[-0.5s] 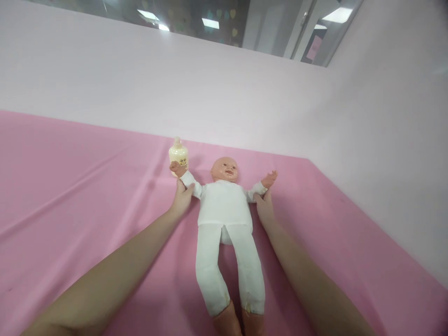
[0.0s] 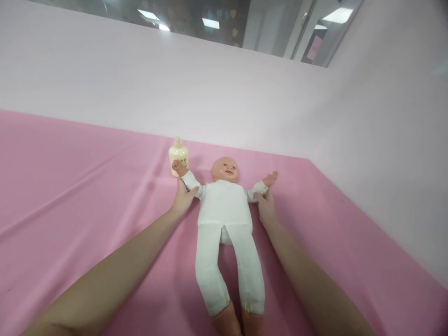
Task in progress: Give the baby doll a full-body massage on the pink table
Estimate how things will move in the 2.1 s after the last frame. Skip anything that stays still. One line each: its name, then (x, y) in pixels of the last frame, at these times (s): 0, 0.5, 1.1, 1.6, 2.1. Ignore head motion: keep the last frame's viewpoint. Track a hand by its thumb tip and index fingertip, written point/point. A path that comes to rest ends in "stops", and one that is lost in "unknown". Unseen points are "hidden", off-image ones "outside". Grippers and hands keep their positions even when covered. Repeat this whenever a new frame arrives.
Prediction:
left hand: (197, 186)/(189, 174) (203, 192)/(209, 177) (203, 192)/(205, 177) (195, 184)/(179, 170) (201, 188)/(199, 175)
right hand: (256, 193)/(264, 180) (251, 198)/(245, 186) (252, 199)/(247, 185) unknown

